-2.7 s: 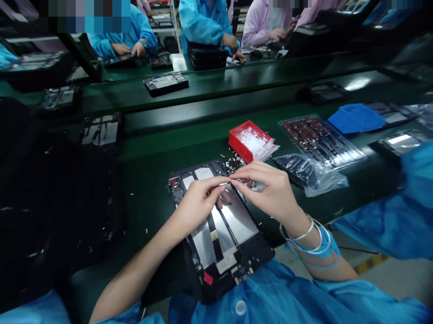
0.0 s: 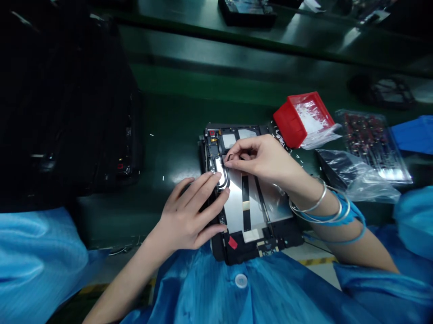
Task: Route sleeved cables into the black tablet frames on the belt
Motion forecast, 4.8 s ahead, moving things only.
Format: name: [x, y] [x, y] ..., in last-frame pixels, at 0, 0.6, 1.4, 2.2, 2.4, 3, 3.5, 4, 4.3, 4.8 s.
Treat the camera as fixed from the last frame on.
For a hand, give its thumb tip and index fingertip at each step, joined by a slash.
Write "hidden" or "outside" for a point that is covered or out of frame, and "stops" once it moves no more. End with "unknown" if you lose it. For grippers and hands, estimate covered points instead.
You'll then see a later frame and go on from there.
black tablet frame with red tab: [250, 193] [250, 193] [250, 193] [234, 69] [221, 62] [231, 68] stops
left hand: [226, 225]/[228, 194] [230, 226]/[230, 194] [201, 207]/[207, 185] [209, 84]/[210, 72] [200, 77]/[202, 66] [292, 138]/[300, 123] [300, 232]/[300, 207] [302, 235]/[295, 209] [301, 235]/[295, 208] [301, 233]/[291, 207]
right hand: [223, 163]/[226, 165] [225, 162]/[225, 165] [285, 187]/[284, 175] [304, 182]/[300, 184] [297, 175]/[290, 178] [296, 161]/[290, 166] [329, 187]/[320, 186] [327, 183]/[318, 183] [321, 183]/[312, 184] [308, 186]/[305, 189]

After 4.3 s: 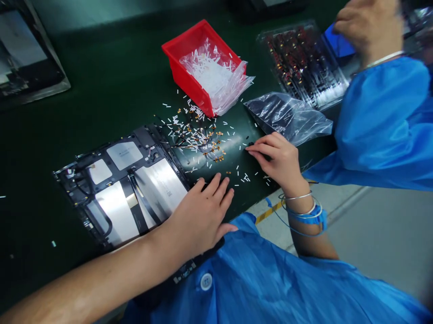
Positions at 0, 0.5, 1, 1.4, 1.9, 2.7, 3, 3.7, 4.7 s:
thin black sleeved cable: hidden hidden [226, 177] [229, 181] [232, 187] [191, 180] [172, 171] [150, 143] [87, 195]
left hand: [238, 225]/[233, 190] [238, 223]/[231, 190] [238, 222]/[229, 190] [238, 222]/[229, 187] [233, 217]/[231, 192] [191, 187]/[192, 200] [175, 181]/[190, 186] [140, 147]/[144, 119] [33, 209]/[38, 149]
right hand: [251, 149]/[246, 152] [237, 161]/[236, 165] [232, 176]/[226, 174] [236, 185]/[226, 174] [243, 181]/[235, 175] [203, 176]/[202, 181] [179, 177]/[173, 180] [189, 84]/[179, 88] [111, 179]/[104, 185]

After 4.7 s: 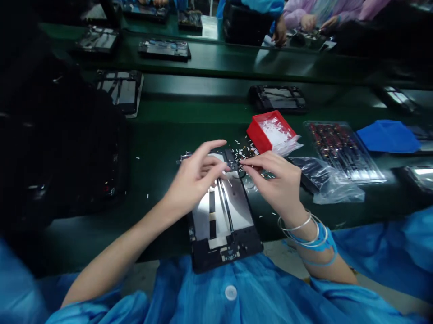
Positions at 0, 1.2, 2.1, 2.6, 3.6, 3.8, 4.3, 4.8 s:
black tablet frame with silver panels: [220, 212] [220, 212] [220, 212] [220, 212] [199, 125] [188, 99] [209, 100] [209, 100]
thin black sleeved cable: [233, 167] [193, 196] [194, 187] [194, 183] hidden hidden hidden hidden
left hand: [228, 163]/[227, 144] [182, 225]/[187, 207] [195, 230]/[197, 204] [197, 218]/[202, 197] [173, 139]/[169, 124] [162, 103]/[166, 96] [217, 134]/[223, 118] [264, 210]/[268, 190]
right hand: [243, 165]/[238, 166] [196, 184]/[197, 184] [192, 180]/[195, 180] [196, 174]/[194, 167] [291, 178]/[282, 174] [277, 187]/[273, 190] [268, 198]/[263, 191] [282, 206]/[271, 200]

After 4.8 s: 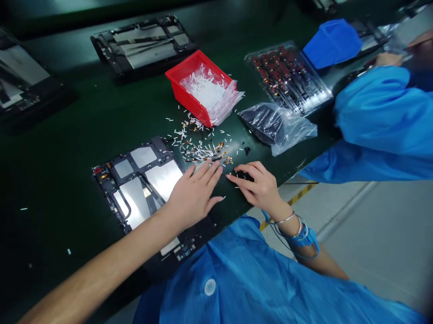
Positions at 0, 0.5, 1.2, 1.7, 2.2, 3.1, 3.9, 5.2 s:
thin black sleeved cable: hidden [224, 167] [225, 171] [223, 173] [221, 174] [218, 167] [225, 159] [162, 139]
left hand: [221, 194]/[221, 168] [228, 204]/[224, 175] [231, 209]/[226, 181] [230, 209]/[226, 180] [217, 194]/[223, 182] [208, 192]/[212, 172] [209, 178]/[205, 153] [156, 143]/[163, 126]
right hand: [239, 180]/[227, 178] [251, 160]/[246, 159] [236, 164]/[235, 167] [226, 176]/[219, 172] [231, 177]/[222, 171] [229, 171]/[228, 174] [247, 157]/[241, 161] [201, 86]/[192, 84]

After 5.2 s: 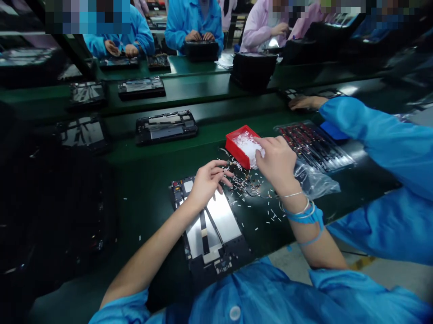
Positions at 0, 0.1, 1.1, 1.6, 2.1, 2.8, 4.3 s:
black tablet frame with silver panels: [166, 126] [166, 126] [160, 126] hidden hidden [211, 219] [211, 219]
thin black sleeved cable: [227, 172] [227, 170] [240, 161] [254, 153] [254, 159] [202, 224] [179, 221]
left hand: [223, 174]/[229, 165] [223, 172]/[225, 162] [150, 133]/[142, 123] unknown
right hand: [257, 149]/[250, 147] [246, 155]/[238, 154] [248, 164]/[238, 160] [259, 160]/[250, 156] [256, 160]/[252, 158] [204, 218]/[203, 204] [178, 212]/[182, 211]

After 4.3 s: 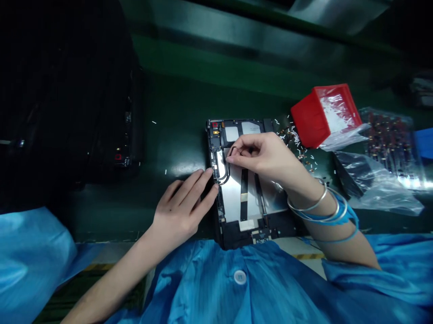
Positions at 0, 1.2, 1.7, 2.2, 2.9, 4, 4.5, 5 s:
black tablet frame with silver panels: [246, 182] [246, 182] [247, 180] [262, 83] [295, 45] stops
thin black sleeved cable: [226, 173] [227, 159] [231, 167] hidden hidden hidden hidden hidden
left hand: [199, 198]/[217, 187] [231, 207]/[238, 182] [223, 222]/[223, 190] [231, 103]/[225, 90] [309, 189]/[319, 179] [299, 230]/[306, 209] stops
right hand: [226, 161]/[231, 162] [225, 149]/[226, 150] [286, 185]/[280, 176] [322, 183]/[314, 183] [342, 200]/[336, 202] [335, 198]/[329, 198] [334, 200]/[326, 199] [320, 192]/[309, 191]

